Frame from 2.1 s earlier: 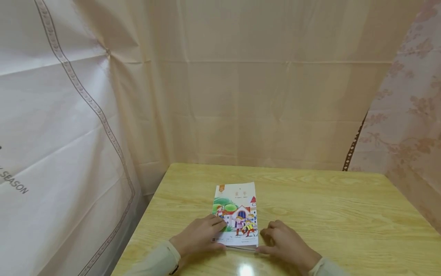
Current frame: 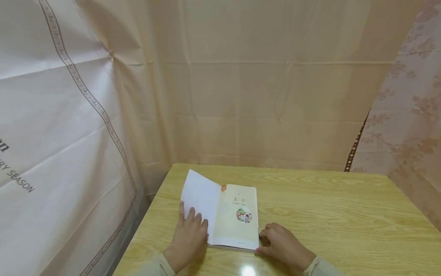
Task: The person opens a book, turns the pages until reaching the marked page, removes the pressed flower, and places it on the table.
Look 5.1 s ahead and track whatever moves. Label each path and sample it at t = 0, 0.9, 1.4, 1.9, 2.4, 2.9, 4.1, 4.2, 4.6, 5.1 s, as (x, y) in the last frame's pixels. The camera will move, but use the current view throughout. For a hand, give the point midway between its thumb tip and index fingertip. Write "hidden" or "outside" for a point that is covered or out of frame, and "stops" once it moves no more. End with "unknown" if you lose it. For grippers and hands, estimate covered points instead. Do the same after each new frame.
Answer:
left hand: (204, 230) (215, 236) (216, 236) (221, 239) (224, 228) (221, 221) (221, 236) (221, 236) (223, 237) (225, 238)
right hand: (261, 249) (255, 244) (255, 242) (254, 235) (254, 229) (252, 245) stops

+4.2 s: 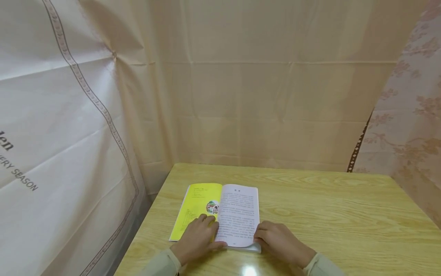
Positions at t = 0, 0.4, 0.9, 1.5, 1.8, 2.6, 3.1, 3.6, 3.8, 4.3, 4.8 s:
left hand: (222, 236) (224, 236) (226, 238) (225, 220) (224, 217) (219, 240) (222, 240) (226, 238) (227, 238) (228, 236) (220, 224)

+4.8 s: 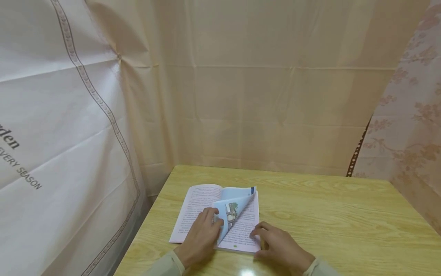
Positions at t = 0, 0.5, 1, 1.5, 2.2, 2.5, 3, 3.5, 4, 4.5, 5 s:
left hand: (221, 226) (225, 230) (219, 234) (224, 240) (224, 227) (219, 229) (219, 235) (222, 240) (225, 241) (221, 233) (216, 228)
right hand: (253, 246) (253, 249) (255, 245) (255, 245) (257, 234) (254, 246) (255, 247) (256, 244) (255, 234) (255, 232) (251, 248)

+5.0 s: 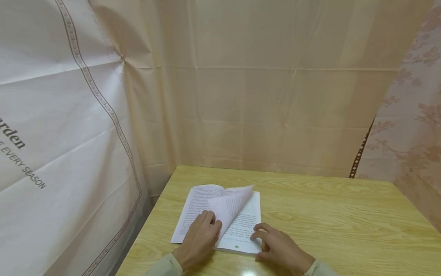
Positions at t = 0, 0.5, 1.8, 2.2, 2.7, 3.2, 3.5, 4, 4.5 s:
left hand: (218, 229) (219, 235) (226, 243) (225, 242) (219, 228) (219, 236) (222, 240) (225, 242) (223, 238)
right hand: (253, 249) (256, 246) (256, 247) (256, 241) (254, 244) (255, 250) (256, 246) (257, 246) (259, 237)

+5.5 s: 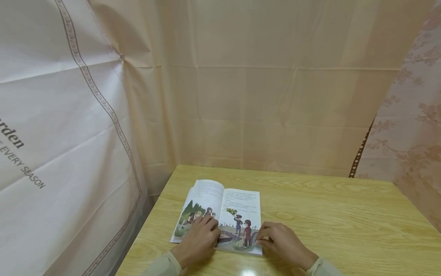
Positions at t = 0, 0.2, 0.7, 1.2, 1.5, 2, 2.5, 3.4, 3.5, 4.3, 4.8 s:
yellow-green pressed flower: (232, 212) (232, 212) (232, 212) (232, 212) (231, 212) (232, 213) (233, 212) (238, 211) (239, 210) (246, 210) (253, 210)
right hand: (257, 243) (255, 246) (248, 227) (240, 221) (240, 220) (240, 220) (242, 219) (249, 217) (251, 217) (259, 218) (266, 218)

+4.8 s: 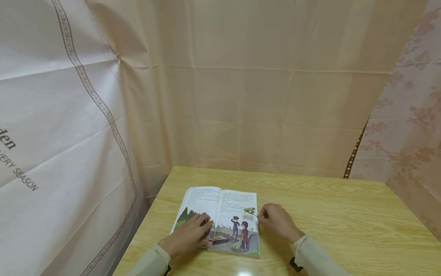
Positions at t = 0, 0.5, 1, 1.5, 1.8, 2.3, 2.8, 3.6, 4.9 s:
yellow-green pressed flower: (250, 211) (257, 212) (268, 213) (277, 213) (282, 216) (288, 218) (291, 222) stops
right hand: (263, 219) (270, 220) (279, 221) (286, 222) (292, 224) (298, 227) (302, 231) (301, 232) (286, 231)

